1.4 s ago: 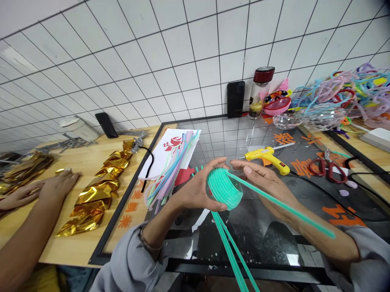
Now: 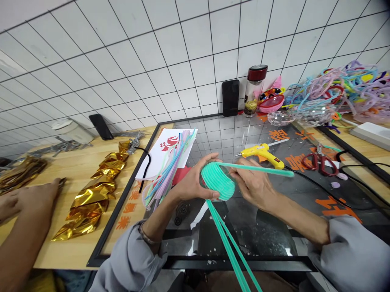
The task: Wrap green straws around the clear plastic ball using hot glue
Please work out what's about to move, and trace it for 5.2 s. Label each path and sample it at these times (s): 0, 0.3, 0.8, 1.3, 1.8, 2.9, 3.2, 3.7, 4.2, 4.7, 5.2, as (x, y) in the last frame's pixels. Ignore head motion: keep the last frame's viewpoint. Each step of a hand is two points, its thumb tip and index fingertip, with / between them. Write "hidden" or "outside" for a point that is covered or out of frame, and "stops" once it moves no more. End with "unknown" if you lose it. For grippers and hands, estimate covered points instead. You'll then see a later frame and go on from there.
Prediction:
yellow hot glue gun: (262, 152) (262, 152) (258, 150) (265, 138) (261, 145) (252, 153) stops
left hand: (221, 199)/(217, 155) (218, 195)/(215, 154) (217, 192)/(215, 153) (216, 191)/(214, 153) (215, 193)/(215, 153) (214, 199)/(212, 164) (215, 199)/(214, 164) (215, 197)/(214, 164) (214, 199)/(213, 164) (211, 201)/(214, 165) (211, 201)/(214, 165)
right hand: (232, 173)/(229, 179) (255, 149)/(254, 154) (258, 157)/(265, 158) (262, 147)/(271, 149) (258, 154)/(267, 151) (250, 163)/(262, 161) (249, 163)/(260, 161) (250, 162)/(260, 164) (250, 163)/(264, 168) stops

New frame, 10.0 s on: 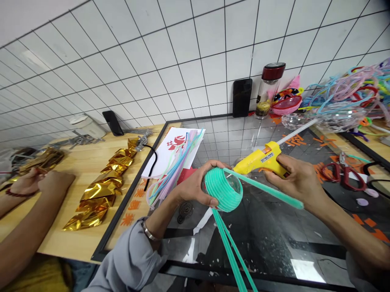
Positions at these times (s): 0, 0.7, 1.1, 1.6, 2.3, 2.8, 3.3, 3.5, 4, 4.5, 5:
yellow hot glue gun: (263, 158) (263, 158) (261, 158) (269, 152) (275, 151) (270, 155) stops
right hand: (264, 168)/(283, 178) (264, 169)/(281, 177) (262, 169)/(277, 177) (268, 162)/(281, 166) (274, 158)/(287, 162) (270, 160)/(277, 160) (238, 187)/(238, 176) (238, 191)/(235, 178) (244, 185)/(234, 186) stops

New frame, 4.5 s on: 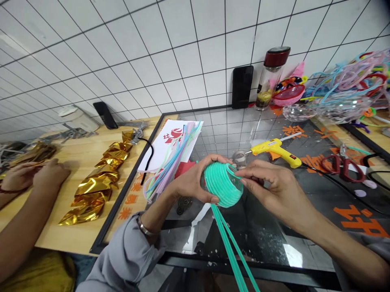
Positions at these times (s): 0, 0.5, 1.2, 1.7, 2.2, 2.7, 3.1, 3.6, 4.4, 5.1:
left hand: (218, 210)/(227, 166) (218, 209)/(227, 166) (219, 210)/(229, 165) (220, 210)/(229, 166) (219, 212)/(229, 169) (219, 213)/(227, 171) (218, 213)/(227, 173) (219, 212)/(227, 175) (219, 211)/(227, 177) (220, 210)/(229, 178)

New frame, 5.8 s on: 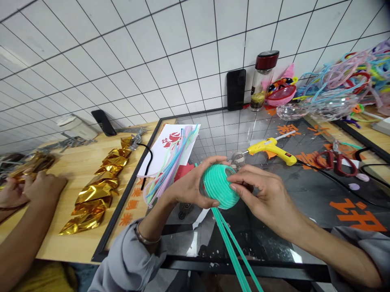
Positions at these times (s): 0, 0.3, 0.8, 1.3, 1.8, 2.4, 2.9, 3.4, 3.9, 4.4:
left hand: (219, 211)/(226, 162) (219, 212)/(228, 168) (219, 213)/(227, 170) (219, 213)/(226, 172) (221, 211)/(229, 179) (221, 212)/(229, 181) stops
right hand: (235, 183)/(227, 186) (236, 183)/(226, 186) (235, 184)/(226, 186) (235, 183)/(227, 186) (236, 183)/(228, 187) (234, 184)/(230, 187) (242, 172)/(225, 168) (242, 175)/(221, 169) (245, 173)/(221, 165) (241, 168)/(230, 165)

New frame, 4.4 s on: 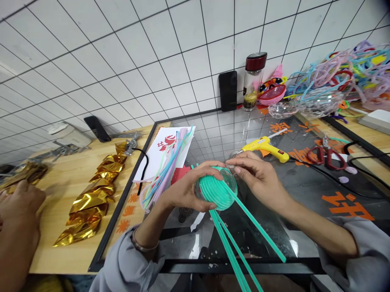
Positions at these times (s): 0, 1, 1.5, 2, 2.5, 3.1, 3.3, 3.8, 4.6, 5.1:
right hand: (235, 167)/(224, 166) (239, 163)/(234, 170) (235, 169)/(230, 172) (236, 166)/(233, 171) (233, 164)/(233, 169) (232, 171)/(226, 173) (235, 170)/(225, 169) (235, 175)/(217, 172) (222, 192)/(216, 172) (227, 187)/(217, 172)

